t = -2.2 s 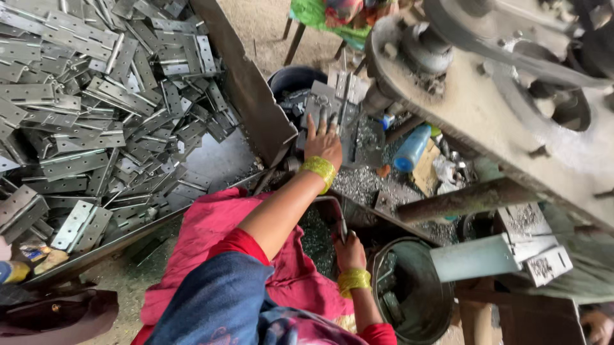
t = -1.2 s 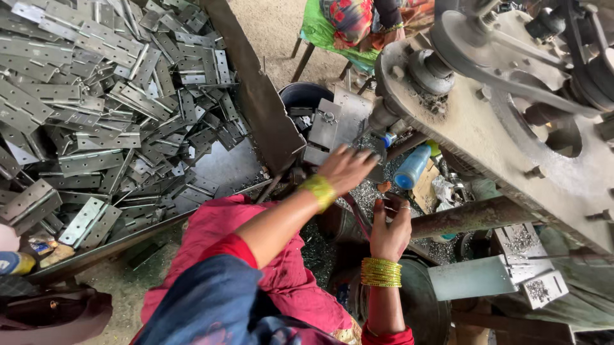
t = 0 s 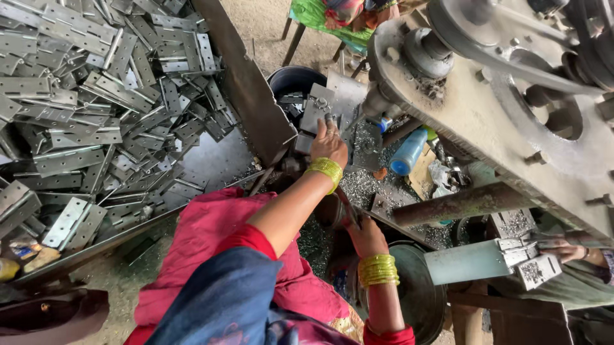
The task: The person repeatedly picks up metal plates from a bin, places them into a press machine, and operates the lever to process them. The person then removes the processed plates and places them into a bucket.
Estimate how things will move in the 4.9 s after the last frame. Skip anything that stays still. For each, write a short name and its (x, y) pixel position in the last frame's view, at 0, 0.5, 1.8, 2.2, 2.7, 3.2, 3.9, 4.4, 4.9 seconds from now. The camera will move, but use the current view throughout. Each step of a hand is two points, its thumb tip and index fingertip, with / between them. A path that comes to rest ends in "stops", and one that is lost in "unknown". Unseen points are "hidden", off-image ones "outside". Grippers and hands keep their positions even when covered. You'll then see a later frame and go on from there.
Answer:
bent metal press lever: (347, 206) (346, 208) (349, 197) (345, 195) (364, 195) (347, 207) (344, 210) (347, 210) (338, 217)
steel hinge plate: (332, 125) (334, 115) (345, 105) stops
steel hinge plate: hidden hidden hidden (172, 117) (299, 177) (334, 146) (333, 133) (332, 128) (333, 128)
left hand: (339, 148)/(334, 137) (340, 145)/(335, 139) (137, 93)/(126, 81) (177, 138)/(174, 134) (291, 173)/(296, 167) (337, 172)/(332, 173) (335, 152)/(330, 146) (332, 154)/(327, 155) (331, 154)/(331, 148)
right hand: (348, 228)/(356, 227) (343, 230)/(353, 234) (362, 213)/(369, 207) (351, 209)/(367, 202) (322, 199)/(339, 176) (354, 222)/(358, 215) (343, 227)/(354, 226) (341, 226)/(351, 225) (339, 229)/(348, 230)

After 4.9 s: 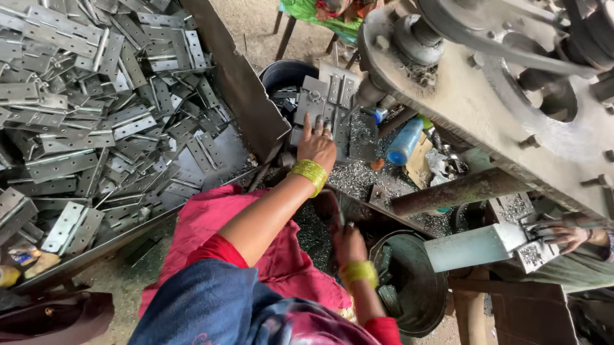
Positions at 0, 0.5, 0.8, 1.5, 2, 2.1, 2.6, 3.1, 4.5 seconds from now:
bent metal press lever: (337, 210) (334, 207) (334, 206) (331, 211) (332, 211) (332, 210) (345, 194) (344, 197) (344, 203)
steel hinge plate: (328, 121) (329, 118) (327, 119) (332, 110) (333, 98) (333, 101) (333, 143) (327, 140) (330, 108)
left hand: (327, 147)/(327, 141) (333, 149)/(333, 131) (330, 146)/(326, 137) (331, 144)/(327, 136) (331, 124)/(332, 106) (333, 120)/(335, 101) (327, 157)/(332, 153) (324, 159)/(321, 154) (328, 137)/(327, 134)
right hand: (339, 221)/(348, 222) (336, 220)/(344, 224) (336, 224)/(343, 228) (331, 227)/(339, 231) (328, 230)/(336, 234) (327, 230)/(336, 233) (361, 191)/(367, 190) (361, 193)/(365, 193) (342, 220)/(351, 222)

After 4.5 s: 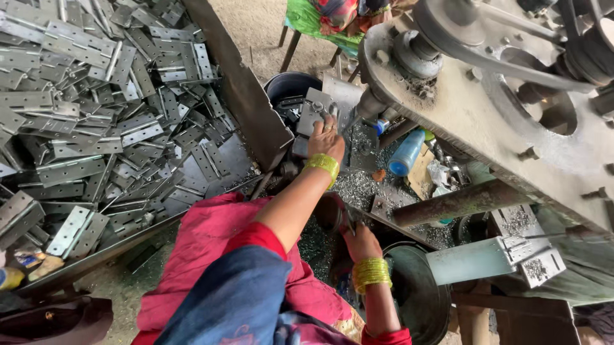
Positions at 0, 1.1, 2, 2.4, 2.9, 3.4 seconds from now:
bent metal press lever: (345, 213) (346, 206) (349, 206) (353, 186) (351, 189) (351, 203)
steel hinge plate: hidden hidden hidden (123, 167) (143, 155) (320, 200)
left hand: (330, 147)/(329, 144) (333, 141)/(330, 136) (333, 148)/(335, 137) (134, 193)/(117, 176) (135, 163)/(127, 154) (301, 186)/(299, 178)
right hand: (343, 230)/(352, 232) (344, 226)/(355, 227) (344, 229)/(357, 231) (364, 206)/(380, 211) (358, 207)/(373, 207) (347, 220)/(357, 202)

